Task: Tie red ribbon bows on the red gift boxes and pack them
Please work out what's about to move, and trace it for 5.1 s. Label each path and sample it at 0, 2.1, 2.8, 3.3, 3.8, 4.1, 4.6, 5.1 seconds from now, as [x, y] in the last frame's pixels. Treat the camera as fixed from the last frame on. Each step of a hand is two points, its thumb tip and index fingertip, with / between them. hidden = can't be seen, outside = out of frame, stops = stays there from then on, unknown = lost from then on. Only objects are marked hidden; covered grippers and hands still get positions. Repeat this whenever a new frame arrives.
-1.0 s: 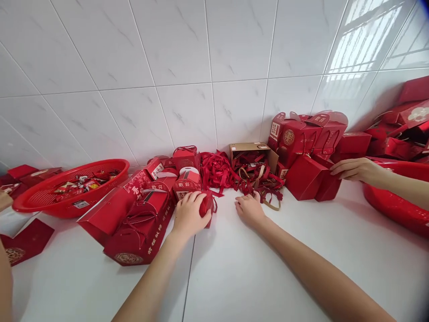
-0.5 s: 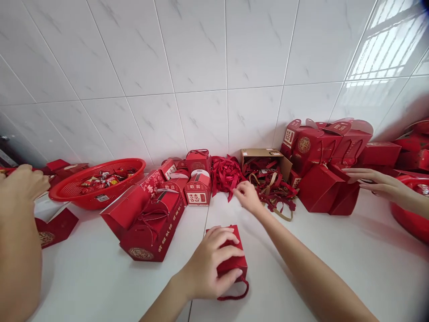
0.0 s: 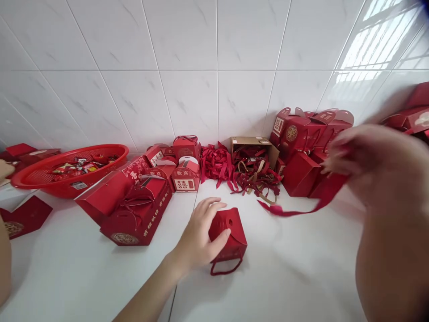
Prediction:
small red gift box with cord handles: [227, 236] [223, 239] [226, 251] [230, 243] stops
red satin ribbon: [320, 204] [315, 205] [239, 240] [207, 231] [230, 232] [229, 226] [231, 228] [219, 227]
left hand: [226, 229]/[229, 209] [207, 229]/[205, 225] [207, 234]/[200, 223] [175, 248]/[173, 253] [217, 224]/[209, 238] [199, 223]/[184, 238] [188, 236]/[183, 241] [205, 248]/[208, 231]
right hand: [345, 139]/[346, 147] [388, 135]/[370, 150] [213, 225]/[222, 230] [237, 202]/[235, 205] [243, 225]/[251, 232] [259, 206]/[273, 222] [264, 216]/[278, 225] [257, 223]/[246, 238]

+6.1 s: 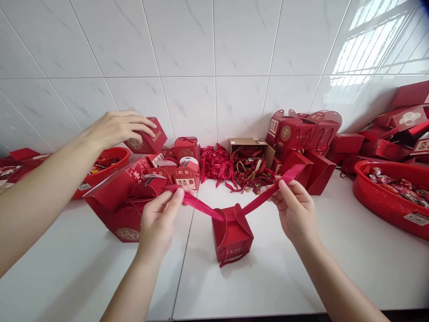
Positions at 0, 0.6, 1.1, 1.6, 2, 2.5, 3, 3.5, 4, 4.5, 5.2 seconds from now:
small red gift box with cord handles: [232, 236] [232, 236] [232, 236] [232, 236] [232, 236] [233, 238] [234, 244] [241, 271] [241, 258] [235, 249] [234, 249]
red satin ribbon: [231, 214] [237, 218] [238, 190] [234, 198] [233, 226] [233, 226] [230, 234] [240, 234] [244, 239] [234, 238] [233, 235]
left hand: [182, 188]/[188, 186] [221, 170]/[225, 170] [242, 191]/[244, 195] [227, 184]/[234, 177] [172, 224]/[182, 213] [222, 227]/[213, 232] [209, 243]/[209, 247] [233, 235]/[244, 228] [229, 241]/[246, 245] [210, 233]/[213, 236] [209, 224]/[210, 227]
right hand: [281, 182]/[278, 182] [271, 171]/[268, 173] [248, 196]/[242, 195] [253, 198]/[237, 200] [310, 233]/[312, 245] [245, 226]/[251, 231] [261, 229]/[264, 240] [235, 237]/[237, 241] [245, 248]/[250, 251] [259, 245]/[261, 246] [258, 249]/[261, 252]

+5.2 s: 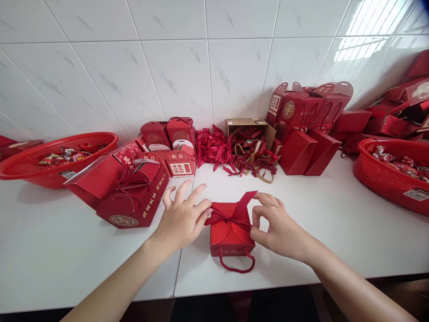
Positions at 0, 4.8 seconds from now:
left hand: [205, 208]/[206, 210] [155, 232]/[145, 222]
right hand: [257, 230]/[259, 233] [243, 127]/[242, 127]

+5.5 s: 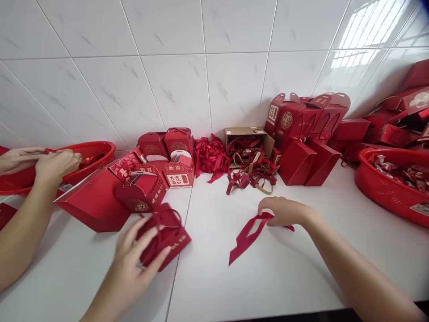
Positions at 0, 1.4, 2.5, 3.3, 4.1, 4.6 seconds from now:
small red gift box with long cord handles: [163, 238] [208, 236] [214, 246] [215, 249] [217, 249] [224, 249]
red satin ribbon: [251, 231] [246, 237] [240, 249] [223, 239] [227, 240] [235, 254]
left hand: [163, 245]/[163, 229] [209, 218]/[209, 228] [208, 221]/[211, 228] [185, 233]/[182, 225] [187, 235]/[182, 227] [197, 243]/[198, 226]
right hand: [272, 221]/[258, 217] [247, 223]/[243, 230] [219, 220]/[212, 214] [209, 218]/[212, 228] [211, 221]/[214, 230] [204, 227]/[206, 232]

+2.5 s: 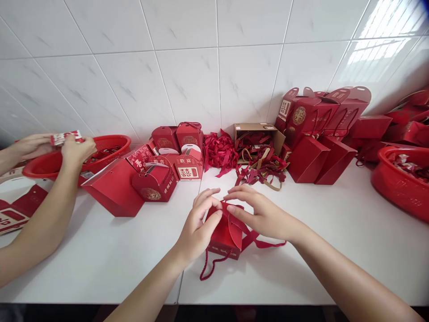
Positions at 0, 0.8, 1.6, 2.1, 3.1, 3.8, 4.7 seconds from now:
small red gift box with long cord handles: [225, 233] [225, 235] [227, 236] [233, 237] stops
red satin ribbon: [249, 236] [233, 226] [236, 228] [244, 241] [237, 227] [235, 227] [234, 224]
left hand: [219, 209]/[221, 216] [197, 219]/[194, 212] [199, 221]/[194, 214] [209, 229]/[209, 214] [211, 222]/[202, 240] [197, 245]/[198, 256] [168, 218]/[182, 205]
right hand: [230, 209]/[222, 203] [220, 206]/[222, 216] [221, 210]/[224, 219] [215, 214]/[216, 219] [264, 227]/[271, 233] [278, 251]/[285, 262] [293, 219]/[293, 212]

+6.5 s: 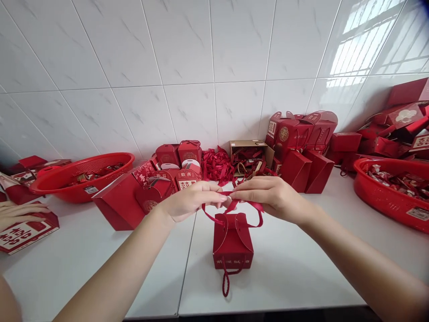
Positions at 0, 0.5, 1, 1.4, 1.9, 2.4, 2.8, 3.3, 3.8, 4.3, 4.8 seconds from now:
small red gift box with long cord handles: [233, 241] [233, 241] [233, 241] [235, 240] [235, 239] [234, 244] [232, 245] [236, 255] stops
red satin ribbon: [231, 199] [234, 203] [233, 228] [234, 228] [234, 228] [232, 234] [229, 235] [234, 235] [234, 239] [233, 247] [233, 247]
left hand: [228, 198]/[224, 208] [193, 220]/[190, 201] [184, 240]/[184, 240] [229, 236]/[223, 217] [235, 242]/[226, 215] [223, 233]/[202, 245] [210, 251]/[206, 259] [228, 245]/[240, 238] [225, 238]/[233, 245] [212, 238]/[211, 250] [208, 236]/[214, 233]
right hand: [248, 197]/[229, 199] [278, 202]/[269, 196] [281, 215]/[277, 211] [245, 228]/[254, 234] [241, 228]/[255, 239] [247, 231]/[266, 243] [260, 235]/[267, 247] [228, 241]/[230, 246] [244, 250]/[245, 249] [259, 254]/[264, 260] [265, 247]/[270, 251]

